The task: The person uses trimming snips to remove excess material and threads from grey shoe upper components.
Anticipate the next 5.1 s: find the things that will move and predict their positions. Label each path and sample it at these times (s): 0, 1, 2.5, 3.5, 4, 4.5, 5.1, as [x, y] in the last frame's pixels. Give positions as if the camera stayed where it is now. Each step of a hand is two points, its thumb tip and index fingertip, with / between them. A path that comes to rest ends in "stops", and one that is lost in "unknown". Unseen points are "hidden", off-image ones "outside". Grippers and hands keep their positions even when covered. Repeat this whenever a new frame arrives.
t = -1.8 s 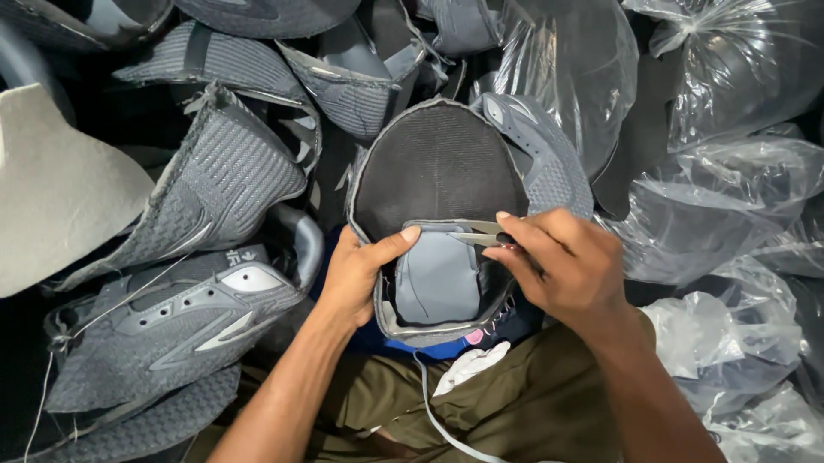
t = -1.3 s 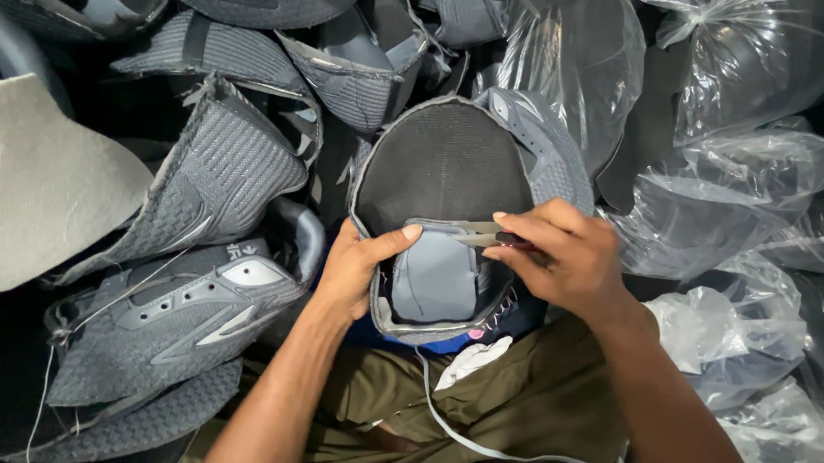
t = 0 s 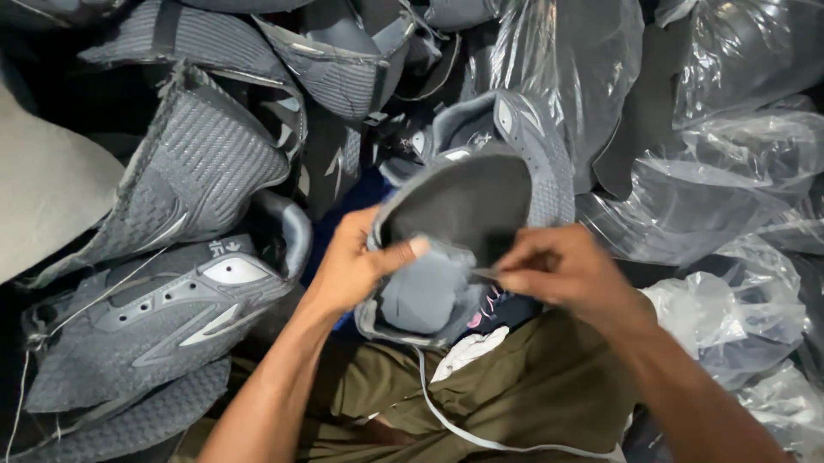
red-handled trimming snips: [502, 271] [474, 256] [600, 261] [734, 231] [687, 221] [690, 224] [697, 229]
grey shoe upper with dark lining: [444, 247] [460, 246] [424, 235] [609, 258] [566, 248] [598, 249] [600, 253]
left hand: [423, 248]/[428, 220] [414, 234]/[429, 223] [346, 221]/[341, 212] [637, 191]/[637, 199] [510, 167]/[492, 182] [626, 228]/[609, 201] [591, 233]/[592, 225]
right hand: [508, 280]/[505, 270] [470, 272]/[488, 241] [619, 277]/[625, 254] [712, 245]/[703, 210] [673, 217]/[625, 203] [680, 225]/[630, 204] [687, 231]/[636, 206]

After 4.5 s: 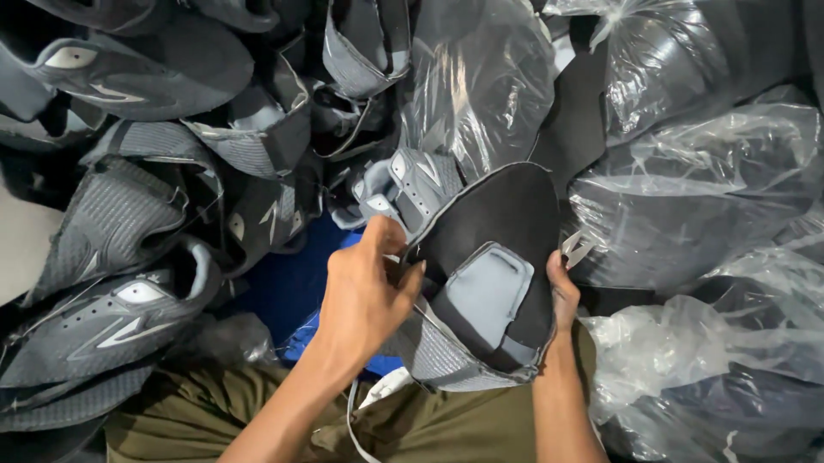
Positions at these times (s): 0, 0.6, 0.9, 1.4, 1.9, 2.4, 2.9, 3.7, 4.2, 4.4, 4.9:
red-handled trimming snips: [573, 252] [577, 257] [588, 251] [563, 289] [612, 268] [417, 271] [403, 265] [428, 259] [428, 269] [522, 273] [485, 268]
grey shoe upper with dark lining: [479, 280] [484, 284] [487, 278] [472, 273] [462, 298] [453, 288] [462, 293] [439, 302] [439, 311] [391, 269] [388, 270]
left hand: [417, 266]/[402, 245] [406, 270]/[402, 264] [405, 253]/[392, 256] [383, 239]/[373, 234] [384, 261]/[379, 259] [373, 254]/[368, 256] [381, 257]/[378, 256] [330, 246]/[328, 246] [398, 287]/[382, 266] [334, 282]/[318, 258] [328, 290]/[319, 302]
right hand: [557, 254]/[522, 236] [560, 260]/[528, 237] [568, 253]/[537, 230] [539, 275]/[528, 284] [569, 251]/[574, 250] [411, 282]/[429, 266] [396, 275]/[416, 272] [428, 269]/[433, 268] [429, 276]/[424, 278] [495, 269]/[507, 254] [452, 272]/[465, 262]

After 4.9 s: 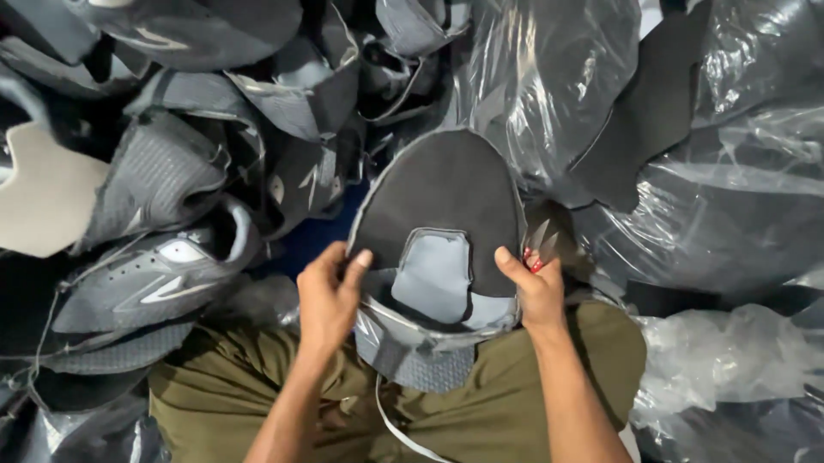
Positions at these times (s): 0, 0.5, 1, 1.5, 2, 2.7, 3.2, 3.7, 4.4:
red-handled trimming snips: [537, 251] [532, 253] [551, 214] [502, 209] [574, 198] [548, 212] [494, 244] [514, 225] [539, 227]
grey shoe upper with dark lining: [438, 242] [425, 254] [430, 259] [398, 224] [432, 234] [406, 221] [407, 237] [408, 236] [438, 190]
left hand: [372, 255]/[361, 266] [354, 264]/[370, 263] [365, 267]/[378, 254] [329, 248]/[336, 243] [365, 246]/[372, 244] [341, 243]/[349, 234] [343, 257]/[348, 249] [345, 246]/[353, 257] [284, 226]/[310, 215]
right hand: [501, 251]/[515, 242] [512, 252]/[515, 262] [514, 214]/[515, 223] [502, 216]/[480, 205] [532, 195]/[529, 207] [531, 197]/[523, 210] [499, 210]/[486, 236] [538, 200]/[501, 221] [507, 233]/[532, 245]

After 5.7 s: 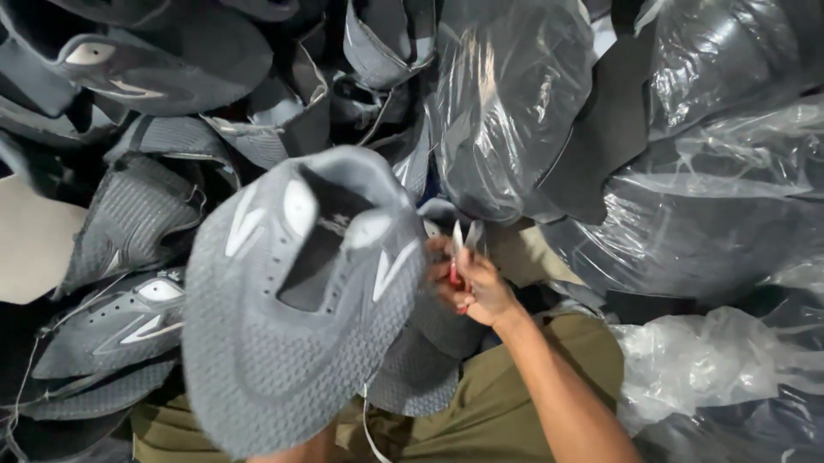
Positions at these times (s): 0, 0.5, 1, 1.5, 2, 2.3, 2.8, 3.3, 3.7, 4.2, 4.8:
red-handled trimming snips: [460, 257] [541, 230] [464, 254] [458, 242] [461, 247] [462, 251] [498, 248] [521, 243] [520, 233] [519, 228] [494, 243]
grey shoe upper with dark lining: [303, 296] [420, 284] [361, 239] [350, 231] [356, 237] [360, 242] [379, 252] [412, 271] [436, 305] [406, 279] [434, 239]
left hand: [386, 275]/[361, 233] [318, 273]/[390, 257] [311, 268]/[311, 241] [301, 268]/[309, 240] [304, 271]/[314, 244] [309, 277]/[317, 247] [337, 290]/[335, 258] [370, 304]/[371, 286] [345, 318]/[362, 300] [356, 297]/[369, 276] [449, 313]/[441, 261]
right hand: [462, 251]/[435, 246] [503, 244]/[499, 208] [457, 258]/[454, 241] [466, 253]/[458, 266] [468, 261]/[464, 269] [464, 257]/[467, 277] [511, 231]/[480, 238] [482, 258]/[491, 256] [505, 244]/[482, 256] [494, 262]/[485, 241] [469, 253]/[467, 232]

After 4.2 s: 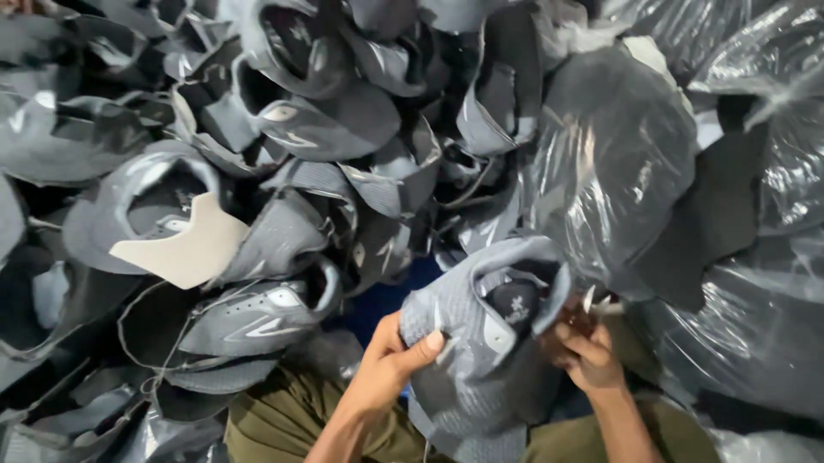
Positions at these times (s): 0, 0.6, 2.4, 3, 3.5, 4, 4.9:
red-handled trimming snips: [590, 306] [564, 316] [603, 318] [598, 319] [558, 317] [576, 299] [561, 317]
grey shoe upper with dark lining: [479, 334] [509, 302] hidden hidden hidden hidden hidden
grey shoe upper: [545, 365] [545, 365] [545, 365] [520, 337] [517, 332] [485, 321] [503, 364]
grey shoe upper: [480, 436] [480, 436] [480, 436] [462, 397] [461, 365] [434, 353] [440, 436]
left hand: [443, 339]/[454, 324] [522, 371]/[520, 322] outside [492, 361]/[444, 310] [471, 333]/[451, 329] [433, 309]/[432, 323] [457, 363]/[445, 343]
right hand: [561, 335]/[554, 313] [538, 322]/[538, 301] [583, 314]/[569, 323] [575, 325]/[575, 321] [545, 327]/[544, 330] [562, 300]/[560, 308] [544, 338]/[541, 323]

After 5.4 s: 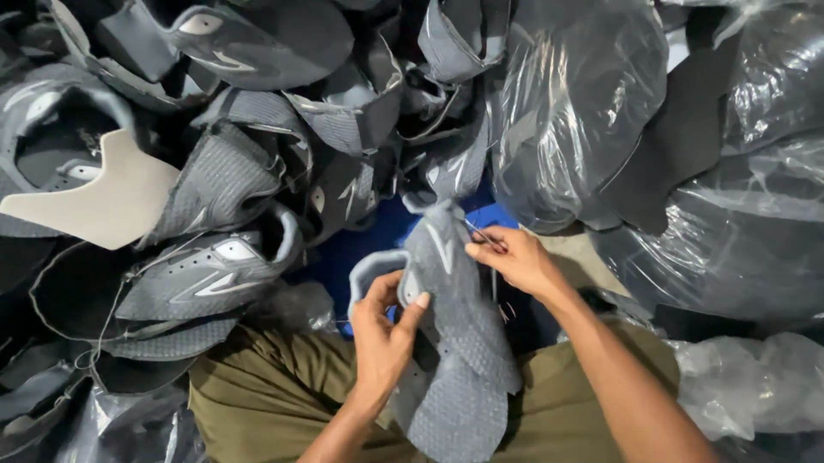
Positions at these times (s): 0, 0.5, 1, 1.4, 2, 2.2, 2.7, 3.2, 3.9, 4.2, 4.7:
red-handled trimming snips: [487, 239] [517, 220] [482, 226] [490, 241] [508, 279] [509, 272] [522, 269] [484, 246] [496, 223] [472, 238] [495, 238]
grey shoe upper: [457, 289] [476, 252] [473, 257] [473, 272] [475, 266] [475, 266] [484, 264] [479, 265] [460, 258] [454, 279] [445, 269]
grey shoe upper: [431, 379] [447, 345] [462, 350] stops
left hand: [423, 295]/[412, 276] [429, 283]/[411, 268] [495, 305]/[469, 274] [493, 321]/[470, 307] [489, 315]/[463, 295] [491, 317]/[464, 297] [483, 314]/[459, 300] [469, 309]/[454, 291] [437, 302]/[439, 289] [437, 285]/[431, 272] [417, 281]/[420, 263]
right hand: [473, 251]/[473, 243] [489, 225]/[503, 223] [467, 235]/[488, 235] [480, 251]/[492, 243] [503, 294]/[513, 270] [500, 288]/[510, 268] [506, 281]/[514, 268] [470, 257]/[483, 246] [482, 233]/[482, 235] [460, 252]/[459, 253] [486, 246]/[495, 253]

